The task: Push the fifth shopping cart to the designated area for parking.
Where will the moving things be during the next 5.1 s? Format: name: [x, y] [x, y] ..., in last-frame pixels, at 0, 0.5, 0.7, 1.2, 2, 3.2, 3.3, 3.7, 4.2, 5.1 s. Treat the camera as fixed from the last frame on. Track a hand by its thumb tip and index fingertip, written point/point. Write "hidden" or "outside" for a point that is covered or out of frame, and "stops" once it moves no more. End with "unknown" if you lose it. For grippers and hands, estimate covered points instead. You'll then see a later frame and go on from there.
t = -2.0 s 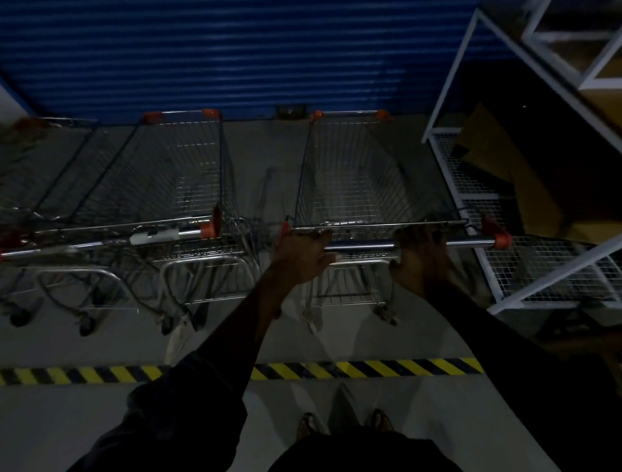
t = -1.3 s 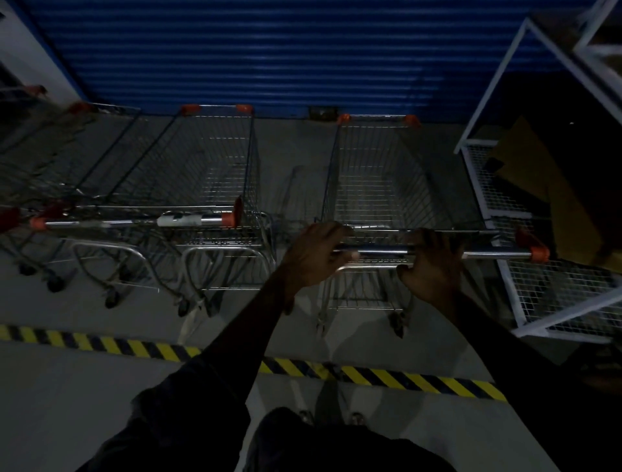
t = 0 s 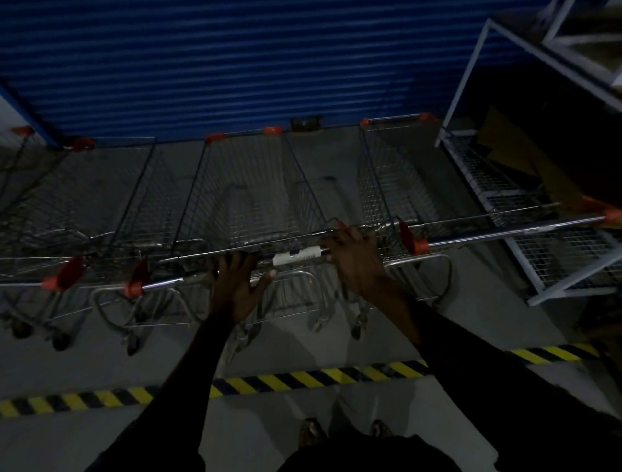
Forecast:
wire shopping cart with white handle label: [253, 206] [285, 206] [297, 204] [304, 201] [302, 201] [316, 201] stops
wire shopping cart with chrome handle: [87, 209] [87, 209] [87, 209] [87, 209] [87, 209] [87, 209] [87, 209] [87, 209] [87, 209] [114, 224]
left hand: [270, 271]/[260, 259] [297, 264]/[289, 257] [312, 264]/[304, 255] [325, 264]/[314, 253] [327, 262]/[318, 252] [165, 335]/[159, 315] [133, 347]/[127, 325] [75, 353]/[71, 332] [22, 317]/[4, 294] [60, 296]/[66, 274]
right hand: [336, 263]/[325, 246] [372, 268]/[371, 240] [393, 264]/[392, 234] [404, 265]/[400, 231] [409, 258]/[405, 223] [235, 321]/[221, 294] [205, 326]/[188, 299] [142, 326]/[124, 301] [84, 300]/[64, 270] [128, 280]/[110, 266]

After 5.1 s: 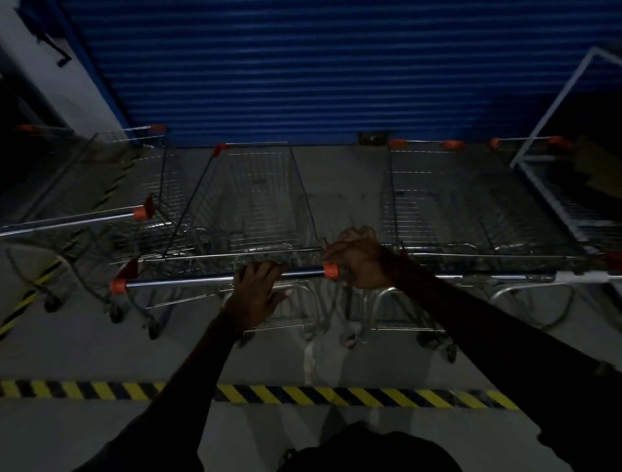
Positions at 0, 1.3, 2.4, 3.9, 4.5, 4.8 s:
wire shopping cart with chrome handle: [248, 222] [308, 215] [313, 213] [306, 215] [313, 212] [313, 212]
left hand: [289, 289]/[283, 268] [356, 278]/[353, 264] [357, 275]/[353, 262] [333, 275]/[328, 263] [341, 273]/[338, 261] [341, 273]/[338, 261]
right hand: [342, 280]/[323, 264] [399, 291]/[392, 266] [384, 288]/[382, 266] [387, 291]/[396, 246] [400, 282]/[406, 245] [400, 281]/[408, 245]

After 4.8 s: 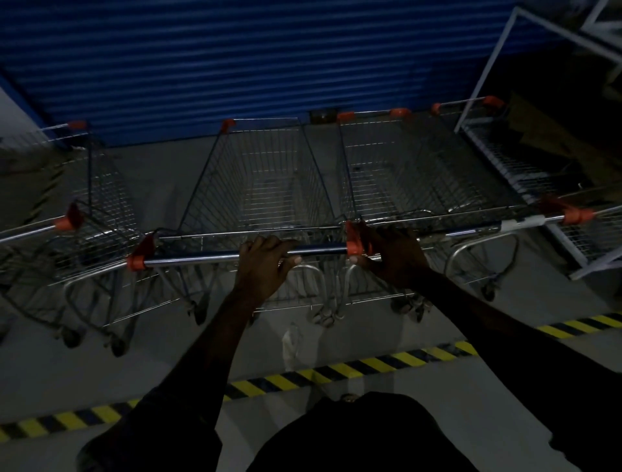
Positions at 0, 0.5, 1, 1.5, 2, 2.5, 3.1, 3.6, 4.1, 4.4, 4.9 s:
wire shopping cart with chrome handle: [262, 198] [265, 198] [262, 200] [262, 200] [260, 198] [259, 199] [266, 196] [286, 196] stops
wire shopping cart with chrome handle: [55, 195] [55, 195] [55, 195] [55, 195] [55, 195] [55, 195] [55, 195] [55, 195] [55, 195] [55, 195] [47, 209]
left hand: [296, 257]/[293, 245] [298, 258]/[294, 248] [300, 262]/[297, 251] [301, 262]/[297, 249] [301, 260]/[297, 246] [302, 261]/[299, 246] [240, 261]/[233, 236] [100, 305]/[91, 283] [16, 281]/[6, 260] outside outside
right hand: [355, 256]/[359, 219] [353, 257]/[362, 222] [352, 260]/[360, 223] [351, 258]/[360, 224] [350, 257]/[361, 224] [352, 257]/[359, 224] [286, 279]/[289, 243] [149, 298]/[146, 266] [62, 272]/[62, 245] [40, 262]/[33, 229] [7, 268]/[25, 235]

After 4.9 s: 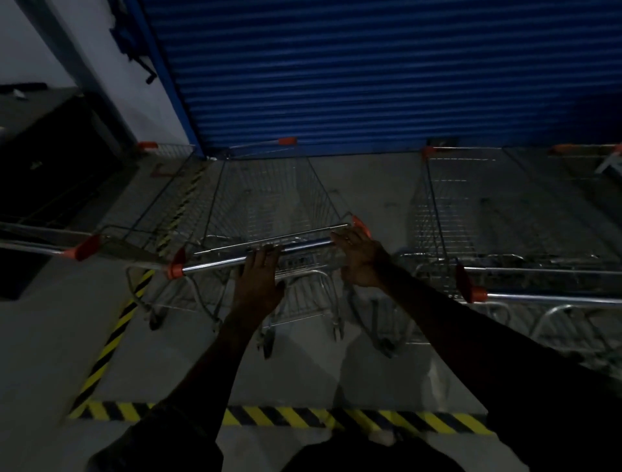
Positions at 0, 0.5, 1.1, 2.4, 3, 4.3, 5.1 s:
wire shopping cart with chrome handle: [270, 214] [279, 223] [296, 219] [343, 228] stops
left hand: [283, 286]/[276, 249] [296, 287]/[282, 267] [301, 277]/[296, 265] [357, 294]/[349, 283] [358, 295]/[350, 284] [373, 302]/[370, 282] [372, 295]/[375, 280]
right hand: [339, 272]/[334, 242] [355, 280]/[347, 262] [368, 275]/[361, 266] [451, 303]/[461, 268] [452, 306]/[460, 269] [460, 312]/[463, 271] [480, 313]/[466, 272]

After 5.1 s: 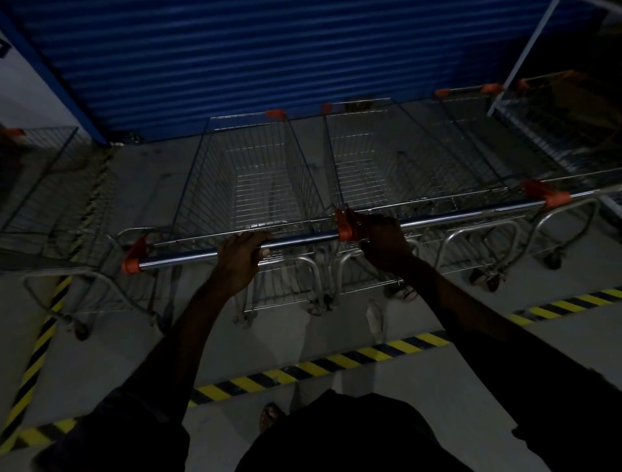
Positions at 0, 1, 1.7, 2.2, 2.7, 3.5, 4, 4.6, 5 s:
wire shopping cart with chrome handle: [251, 195] [252, 195] [255, 195] [259, 193] [273, 191] stops
wire shopping cart with white handle tape: [39, 200] [39, 200] [39, 200] [39, 200] [39, 200] [39, 200] [39, 200] outside outside
left hand: [268, 248]/[271, 234] [270, 251]/[274, 239] [264, 277]/[268, 241] [255, 290]/[258, 252] [133, 337]/[131, 300] outside outside outside outside
right hand: [366, 245]/[350, 211] [366, 240]/[352, 211] [362, 249]/[343, 219] [347, 257]/[338, 229] [212, 321]/[215, 284] [3, 300]/outside outside outside outside

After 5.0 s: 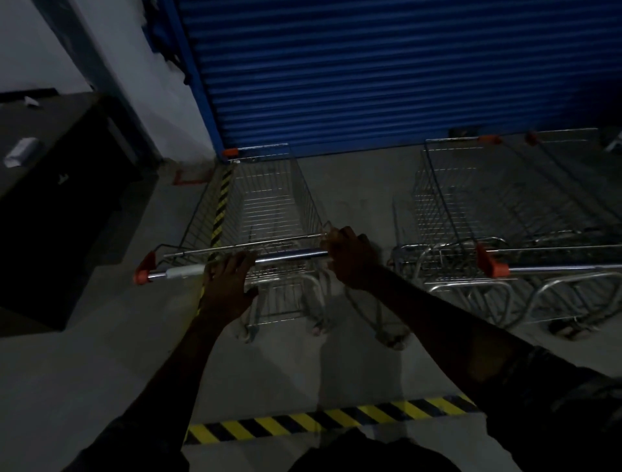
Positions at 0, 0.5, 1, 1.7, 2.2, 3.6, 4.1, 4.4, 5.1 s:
wire shopping cart with white handle tape: [258, 219] [278, 228] [299, 231] [328, 233] [329, 231] [341, 229] [340, 229] stops
left hand: [258, 294]/[253, 256] [316, 285]/[308, 263] [337, 290]/[330, 275] [394, 291]/[394, 273] [394, 293]/[393, 274] [397, 292]/[396, 280] [397, 292]/[393, 277] [397, 292]/[394, 277] [425, 288]/[423, 276]
right hand: [334, 271]/[332, 254] [389, 270]/[388, 251] [420, 276]/[417, 261] [483, 277]/[483, 243] [481, 287]/[486, 248] [498, 260]/[494, 270] [499, 260]/[497, 273] [500, 259]/[495, 265] [495, 276]/[490, 257]

